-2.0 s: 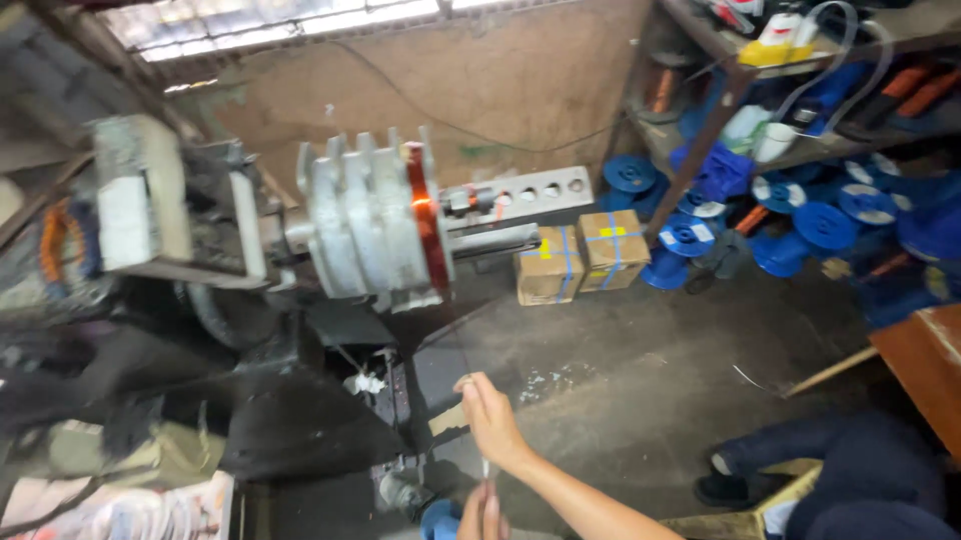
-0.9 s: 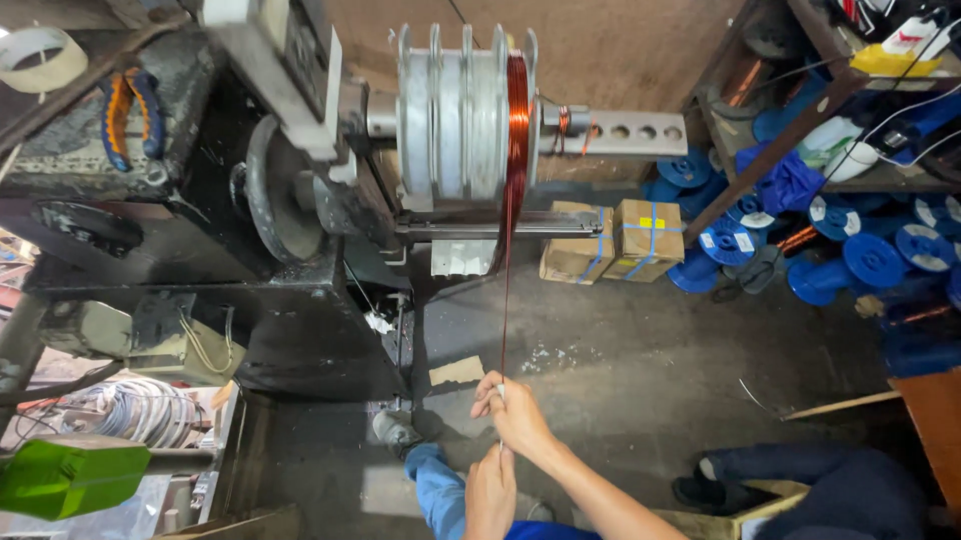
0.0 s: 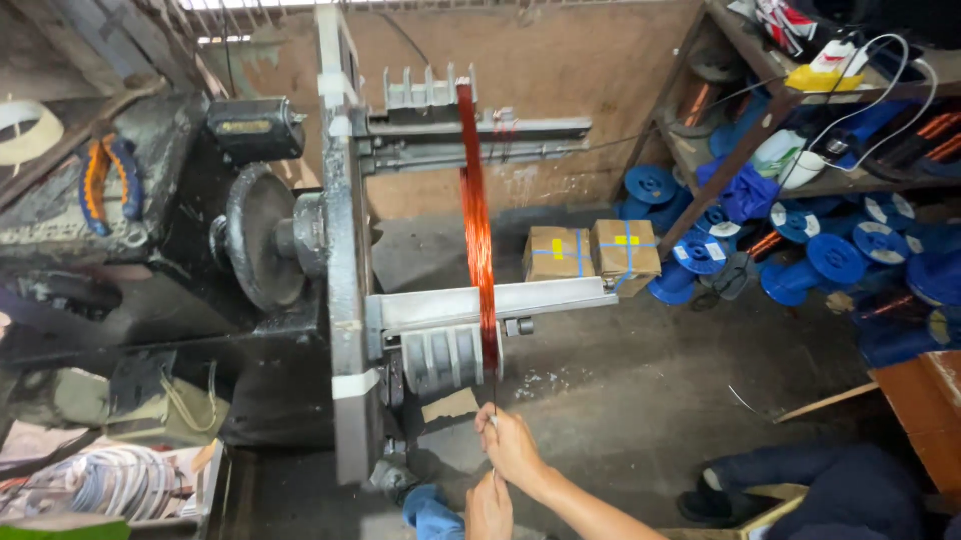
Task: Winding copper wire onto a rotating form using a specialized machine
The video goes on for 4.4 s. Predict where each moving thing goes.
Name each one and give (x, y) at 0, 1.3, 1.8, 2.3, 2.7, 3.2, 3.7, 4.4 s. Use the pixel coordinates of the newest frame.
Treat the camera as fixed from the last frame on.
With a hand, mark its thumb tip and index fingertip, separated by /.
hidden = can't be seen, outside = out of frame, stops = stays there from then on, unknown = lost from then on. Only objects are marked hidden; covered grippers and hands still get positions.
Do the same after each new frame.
white wire guide tube: (493, 424) (494, 424) (491, 412) (493, 427) (493, 432) (489, 414) (492, 419) (486, 399)
copper wire strand: (494, 393) (491, 378) (490, 365) (485, 363) (488, 398) (482, 342) (486, 385) (480, 339)
left hand: (497, 469)/(504, 484) (500, 475)/(502, 490) (490, 467)/(495, 471) (497, 472)/(499, 477) (497, 476)/(497, 488) (488, 465)/(490, 462) (494, 466)/(497, 474) (485, 459)/(490, 468)

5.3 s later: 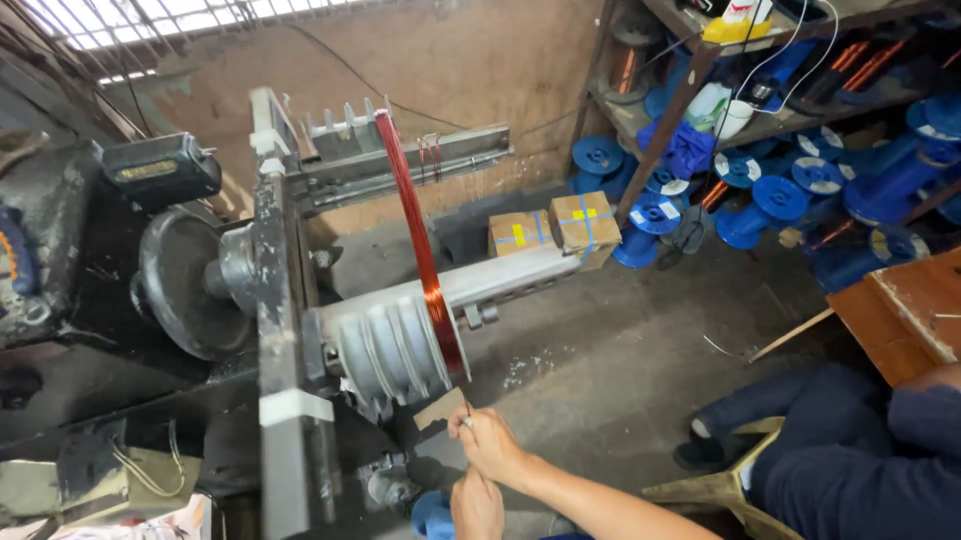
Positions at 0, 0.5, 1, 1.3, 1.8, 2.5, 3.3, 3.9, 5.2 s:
copper wire strand: (463, 396) (455, 367) (454, 360) (458, 372) (463, 394) (467, 363) (456, 361) (460, 390) (462, 365)

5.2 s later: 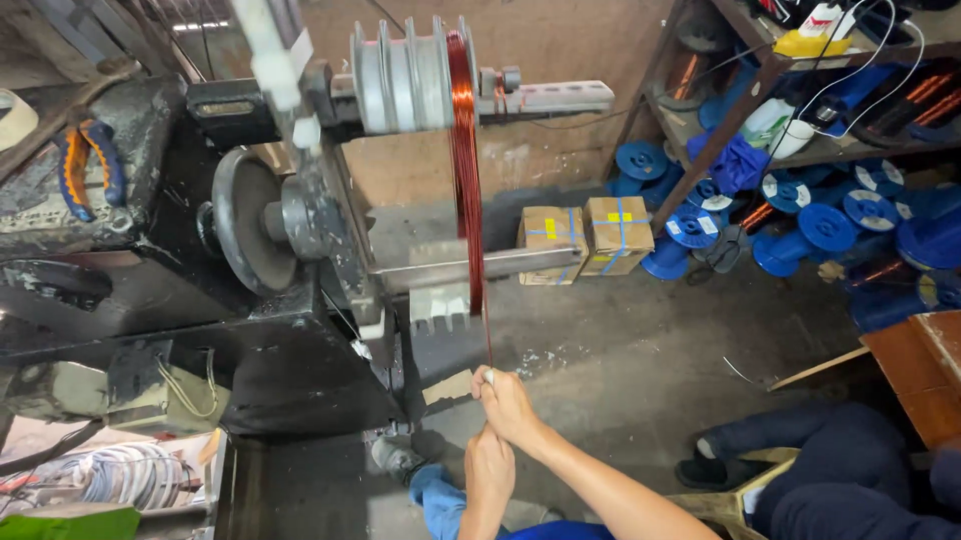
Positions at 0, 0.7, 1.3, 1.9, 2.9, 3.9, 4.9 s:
copper wire strand: (486, 336) (483, 341) (489, 325) (495, 307) (481, 331) (489, 346) (484, 348)

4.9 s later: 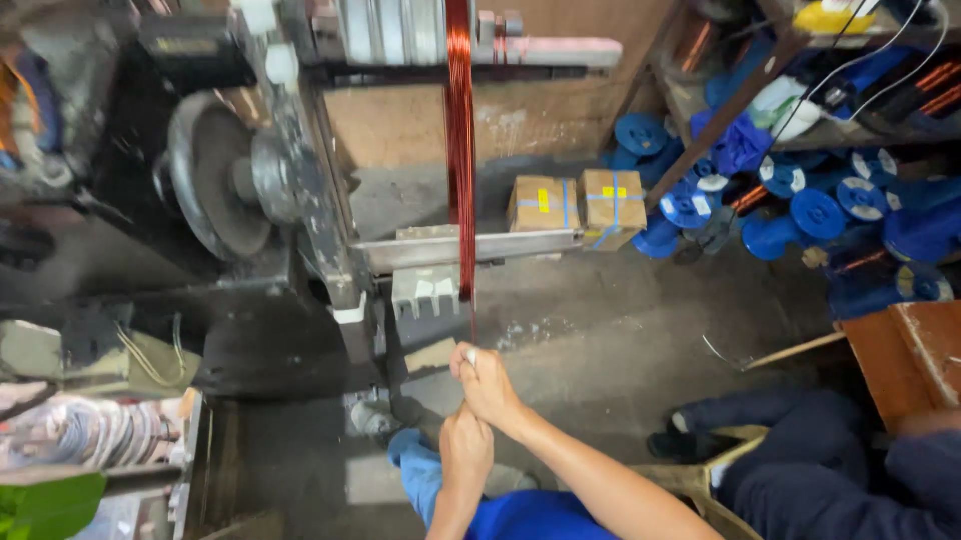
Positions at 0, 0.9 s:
left hand: (477, 409)/(479, 413) (490, 394)/(489, 399)

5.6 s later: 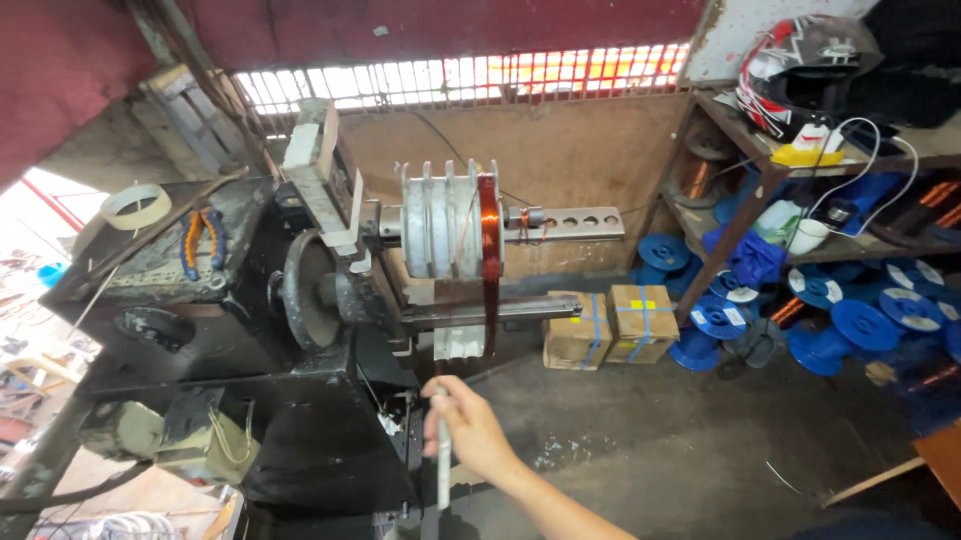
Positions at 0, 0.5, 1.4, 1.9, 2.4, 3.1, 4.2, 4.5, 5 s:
white wire guide tube: (443, 457) (473, 470) (483, 481) (483, 503) (486, 532) (487, 505) (481, 468) (480, 446) (482, 445)
copper wire strand: (455, 307) (464, 360) (477, 383) (482, 350) (483, 349) (475, 341) (462, 389) (465, 380) (480, 371)
right hand: (436, 397)/(424, 397) (464, 471)/(456, 477) (475, 455)/(478, 484) (466, 396)/(462, 387) (478, 405)/(467, 409) (476, 393)/(469, 385) (473, 479)/(458, 488) (472, 455)/(467, 470) (473, 448)/(476, 469)

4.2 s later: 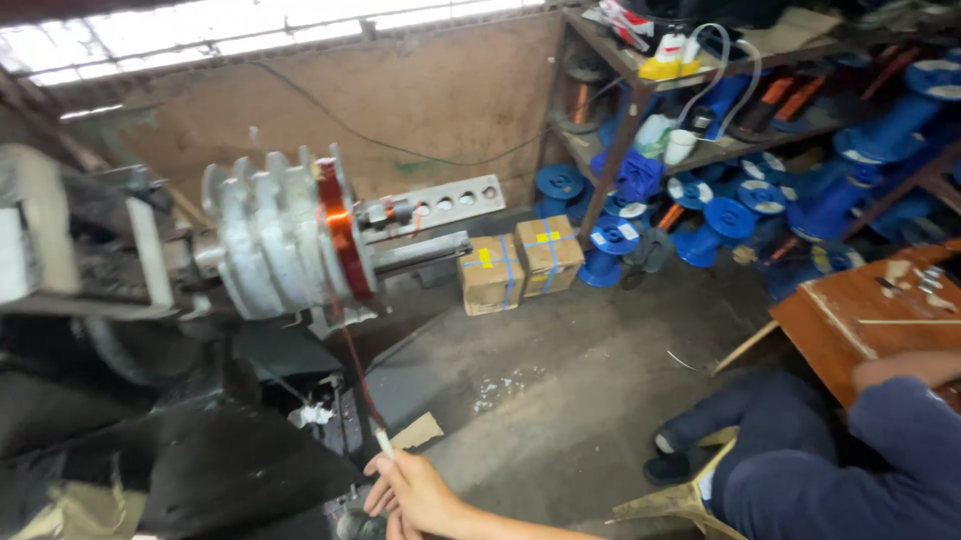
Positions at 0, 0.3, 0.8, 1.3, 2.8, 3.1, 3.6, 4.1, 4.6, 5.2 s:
white wire guide tube: (387, 449) (383, 427) (387, 423) (388, 429) (387, 443) (385, 442) (388, 444) (391, 436) (394, 425) (396, 445)
copper wire strand: (357, 372) (359, 362) (373, 349) (378, 356) (371, 376) (371, 375) (371, 365) (372, 354) (383, 367) (387, 384)
left hand: (407, 502)/(422, 498) (403, 506)/(418, 500) (407, 487)/(420, 499) (415, 490)/(426, 507) (416, 505)/(428, 520) (415, 507)/(427, 521) (411, 516)/(424, 535) (416, 509)/(424, 531) (410, 491)/(420, 504) (421, 512)/(431, 518)
right hand: (379, 462)/(366, 475) (376, 438)/(374, 454) (377, 429)/(387, 448) (379, 438)/(390, 437) (380, 456)/(396, 468) (379, 457)/(394, 471) (380, 460)/(390, 472) (385, 452)/(400, 469) (384, 435)/(392, 443) (389, 459)/(397, 467)

